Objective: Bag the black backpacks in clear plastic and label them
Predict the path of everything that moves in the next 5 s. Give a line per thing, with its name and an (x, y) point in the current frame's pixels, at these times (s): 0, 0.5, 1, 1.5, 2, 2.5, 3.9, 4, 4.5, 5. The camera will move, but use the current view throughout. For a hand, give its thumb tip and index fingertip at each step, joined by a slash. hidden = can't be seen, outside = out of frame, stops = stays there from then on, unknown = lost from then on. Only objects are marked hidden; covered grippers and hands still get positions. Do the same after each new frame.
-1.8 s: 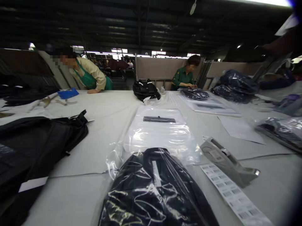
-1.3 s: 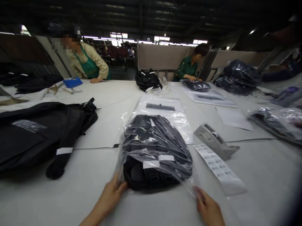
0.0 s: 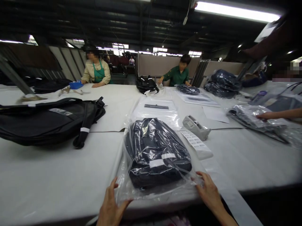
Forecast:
black backpack: (157, 154) (149, 140) (153, 151) (153, 151) (153, 151) (152, 148) (154, 147) (155, 148) (154, 145) (153, 145)
clear plastic bag: (157, 158) (149, 146) (153, 151) (153, 156) (154, 158) (152, 155) (152, 151) (153, 151) (151, 148) (151, 146)
left hand: (128, 196)/(117, 180) (115, 156)/(116, 147) (107, 189)/(102, 197) (105, 200)/(100, 210) (105, 202)/(104, 204) (146, 179)/(155, 175) (141, 183)/(146, 183) (141, 185)/(145, 183) (144, 176)/(148, 176) (143, 161)/(142, 168)
right hand: (196, 180)/(196, 174) (182, 162)/(180, 162) (199, 174)/(197, 170) (204, 176)/(205, 175) (209, 185)/(210, 181) (172, 174)/(172, 178) (179, 176)/(175, 176) (179, 174)/(174, 173) (177, 167)/(174, 168) (181, 158)/(179, 161)

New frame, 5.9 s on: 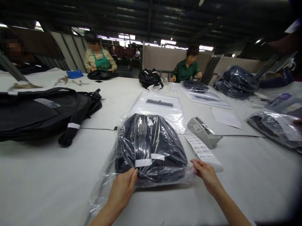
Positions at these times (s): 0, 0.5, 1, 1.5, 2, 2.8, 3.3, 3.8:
left hand: (137, 171)/(135, 182) (137, 174)/(138, 185) (97, 219)/(100, 202) (91, 176)/(92, 186) (94, 198)/(93, 195) outside/(106, 221) (125, 195)/(130, 194) outside/(101, 215)
right hand: (193, 161)/(191, 162) (139, 180)/(138, 180) (142, 177)/(143, 180) (143, 170)/(144, 175) (146, 172)/(146, 177) (150, 182)/(146, 184) stops

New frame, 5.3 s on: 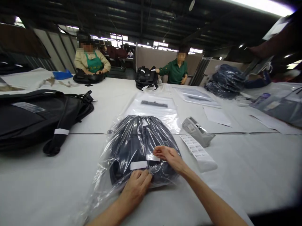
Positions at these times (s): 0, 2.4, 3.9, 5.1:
left hand: (150, 181)/(152, 178) (152, 177)/(157, 168) (157, 183)/(158, 169) (109, 190)/(107, 187)
right hand: (164, 148)/(156, 151) (213, 146)/(215, 153) (165, 158)/(169, 154) (138, 176)/(139, 179)

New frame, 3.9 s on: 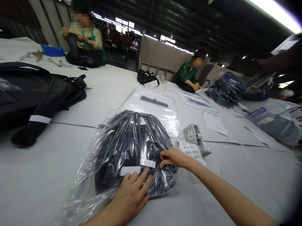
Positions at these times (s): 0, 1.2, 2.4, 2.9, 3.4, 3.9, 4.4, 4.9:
clear plastic bag: (132, 155) (139, 155) hidden hidden (137, 155) (137, 158) (136, 159) (138, 157)
left hand: (149, 194)/(152, 177) (91, 204)/(89, 200) unknown
right hand: (161, 165)/(166, 161) (129, 187)/(129, 189) (207, 137)/(203, 140) (212, 144)/(211, 148) (212, 161)/(212, 164) (114, 191)/(116, 195) (105, 175)/(116, 167) (164, 147)/(167, 143)

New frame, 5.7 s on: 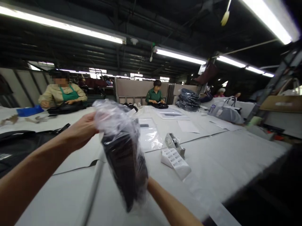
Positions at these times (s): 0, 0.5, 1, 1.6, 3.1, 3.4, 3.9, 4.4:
black backpack: (124, 157) (103, 195) (109, 185) (111, 183) (111, 183) (108, 191) (106, 190) (109, 186)
clear plastic bag: (123, 151) (105, 195) (111, 186) (112, 183) (112, 183) (110, 191) (107, 189) (111, 185)
strip of barcode labels: (176, 161) (176, 161) (172, 160) (172, 158) (169, 162) stops
small white barcode label: hidden hidden hidden hidden hidden (121, 155) (114, 165) hidden
left hand: (110, 116)/(112, 120) (163, 212)/(157, 180) (161, 209)/(164, 195) (174, 164)/(174, 157) (161, 181)/(160, 167) (127, 196)/(130, 174) (125, 207)/(131, 183) (116, 179)/(115, 164)

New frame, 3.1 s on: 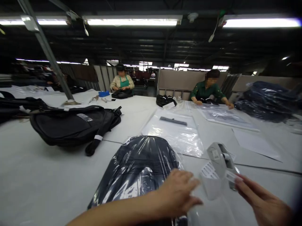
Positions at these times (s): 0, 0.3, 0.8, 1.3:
black backpack: (139, 176) (139, 174) (137, 170) (140, 168)
clear plastic bag: (141, 176) (141, 174) (138, 170) (141, 168)
small white barcode label: hidden (155, 148) (147, 153) hidden
left hand: (202, 206)/(201, 185) (155, 192)/(162, 171) (151, 200)/(160, 180) (147, 167)/(148, 153)

